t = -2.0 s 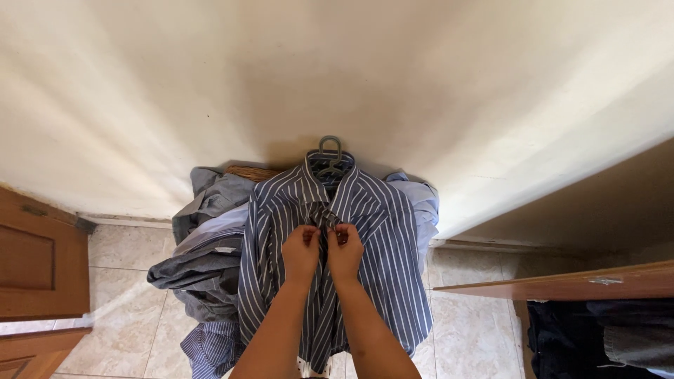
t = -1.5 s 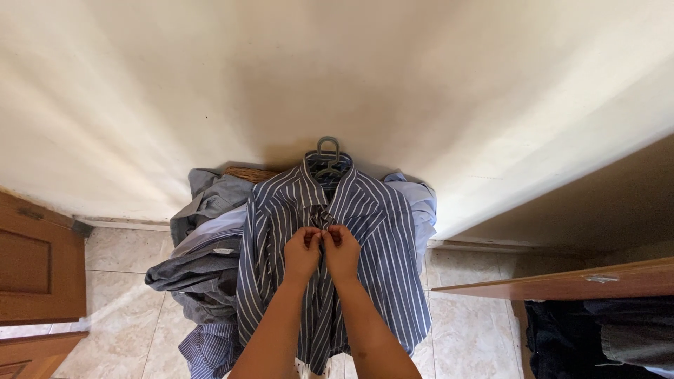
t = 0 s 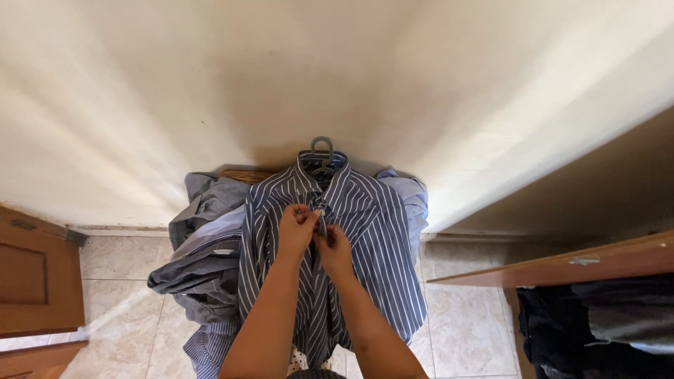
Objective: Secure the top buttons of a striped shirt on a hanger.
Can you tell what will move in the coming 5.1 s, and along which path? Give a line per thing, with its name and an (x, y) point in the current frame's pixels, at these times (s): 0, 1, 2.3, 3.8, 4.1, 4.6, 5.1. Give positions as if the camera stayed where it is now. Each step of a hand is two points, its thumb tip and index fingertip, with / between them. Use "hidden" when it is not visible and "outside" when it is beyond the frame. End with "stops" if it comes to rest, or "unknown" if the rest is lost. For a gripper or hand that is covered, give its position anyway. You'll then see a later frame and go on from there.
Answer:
navy shirt with white stripes: (329, 244) (329, 243) (321, 234) (327, 233) (328, 234) (327, 228) (325, 228)
left hand: (317, 213)/(306, 209) (319, 221)/(311, 222) (314, 227)/(314, 224) (315, 223)/(308, 218) (315, 218)/(307, 214) (317, 239)/(311, 231) (312, 235)/(306, 230)
right hand: (317, 235)/(320, 229) (332, 207)/(326, 210) (321, 225)/(320, 219) (326, 224)/(332, 220) (313, 237)/(319, 232) (324, 226)/(326, 226) (327, 225)/(320, 224)

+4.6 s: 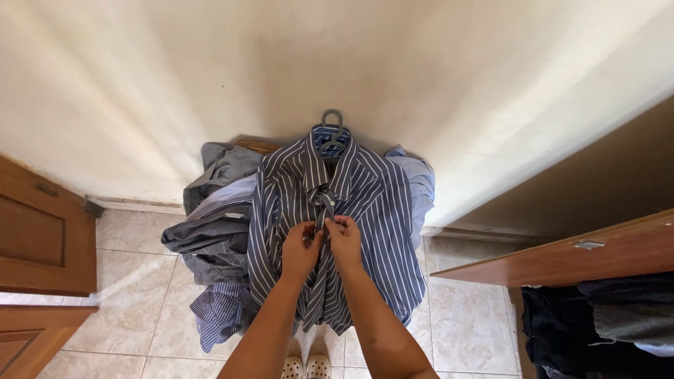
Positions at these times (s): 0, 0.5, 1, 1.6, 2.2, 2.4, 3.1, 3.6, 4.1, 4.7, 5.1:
right hand: (328, 219)/(330, 219) (331, 217)/(324, 217) (334, 216)/(329, 213) (323, 225)/(321, 222) (328, 224)/(326, 221) (338, 220)/(335, 219) (323, 228)/(322, 227) (321, 228)/(321, 227) stops

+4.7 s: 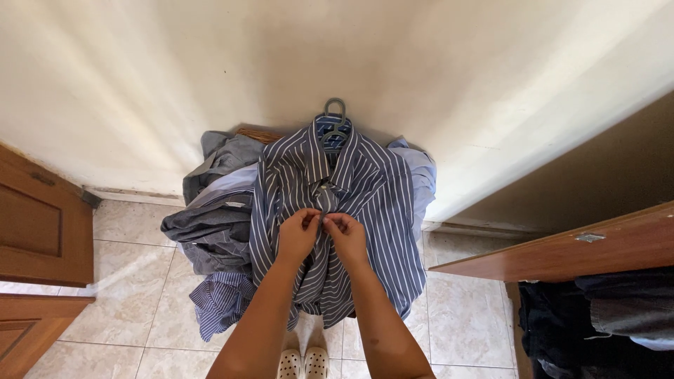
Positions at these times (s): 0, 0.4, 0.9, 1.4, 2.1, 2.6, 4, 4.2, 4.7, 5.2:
left hand: (318, 216)/(319, 213) (322, 213)/(319, 213) (319, 214)/(308, 206) (323, 210)/(314, 206) (321, 222)/(320, 222) (305, 206)/(310, 210) (307, 222)/(300, 220) (301, 221)/(298, 222) (312, 225)/(309, 225) (323, 234)/(323, 232)
right hand: (327, 219)/(324, 217) (325, 218)/(324, 217) (331, 214)/(327, 213) (318, 230)/(331, 226) (337, 210)/(344, 206) (340, 220)/(349, 218) (338, 215)/(334, 210) (334, 217)/(331, 210) (319, 226)/(321, 217) (332, 227)/(338, 225)

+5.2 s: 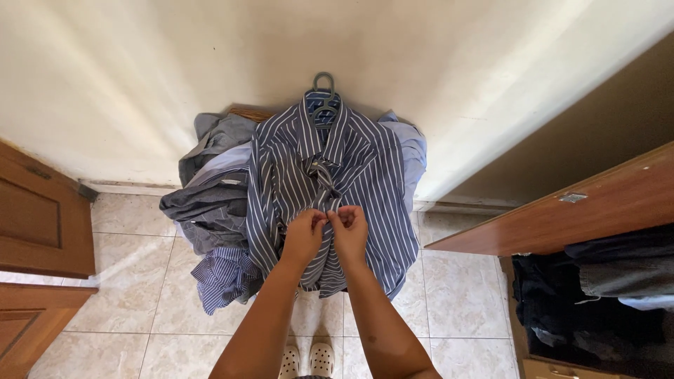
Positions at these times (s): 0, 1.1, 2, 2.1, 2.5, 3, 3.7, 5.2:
left hand: (322, 220)/(323, 217) (310, 216)/(309, 212) (320, 226)/(319, 216) (319, 223)/(319, 215) (314, 216)/(303, 207) (315, 207)/(303, 201) (319, 222)/(316, 216) (319, 219)/(312, 214)
right hand: (331, 212)/(337, 210) (321, 219)/(325, 214) (326, 219)/(334, 215) (326, 218)/(333, 214) (326, 215)/(332, 213) (312, 223)/(324, 214) (336, 206)/(338, 207) (329, 209)/(331, 206)

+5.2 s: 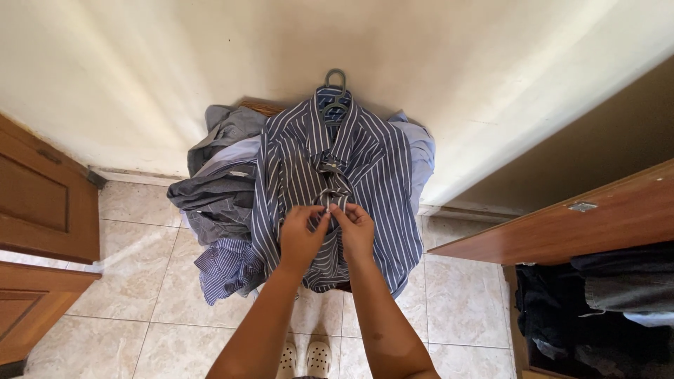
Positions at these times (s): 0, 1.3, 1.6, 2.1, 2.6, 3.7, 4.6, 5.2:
left hand: (324, 216)/(318, 211) (312, 201)/(312, 203) (325, 210)/(321, 210) (326, 208)/(324, 209) (318, 201)/(316, 199) (322, 204)/(320, 201) (320, 203)/(312, 199) (317, 214)/(314, 204)

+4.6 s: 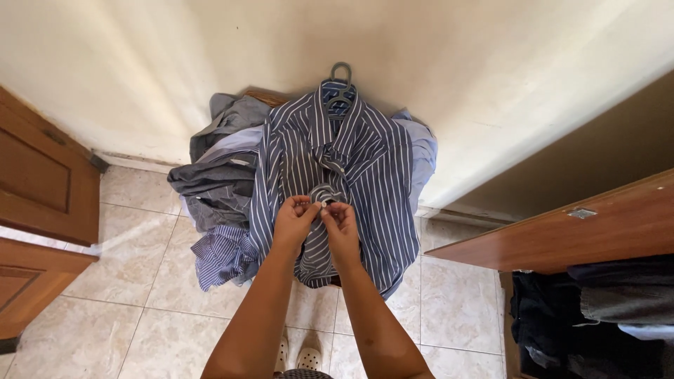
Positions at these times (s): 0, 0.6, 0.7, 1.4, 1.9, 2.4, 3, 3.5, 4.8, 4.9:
left hand: (318, 204)/(309, 199) (314, 214)/(312, 204) (323, 219)/(317, 206) (309, 204)/(311, 200) (309, 204)/(317, 202) (295, 221)/(296, 207) (324, 222)/(322, 220) stops
right hand: (325, 212)/(331, 207) (340, 205)/(335, 202) (342, 206)/(337, 201) (332, 212)/(349, 211) (332, 212)/(329, 209) (339, 202)/(329, 207) (329, 212)/(327, 199) (334, 216)/(342, 206) (328, 221)/(329, 211) (328, 222)/(328, 211)

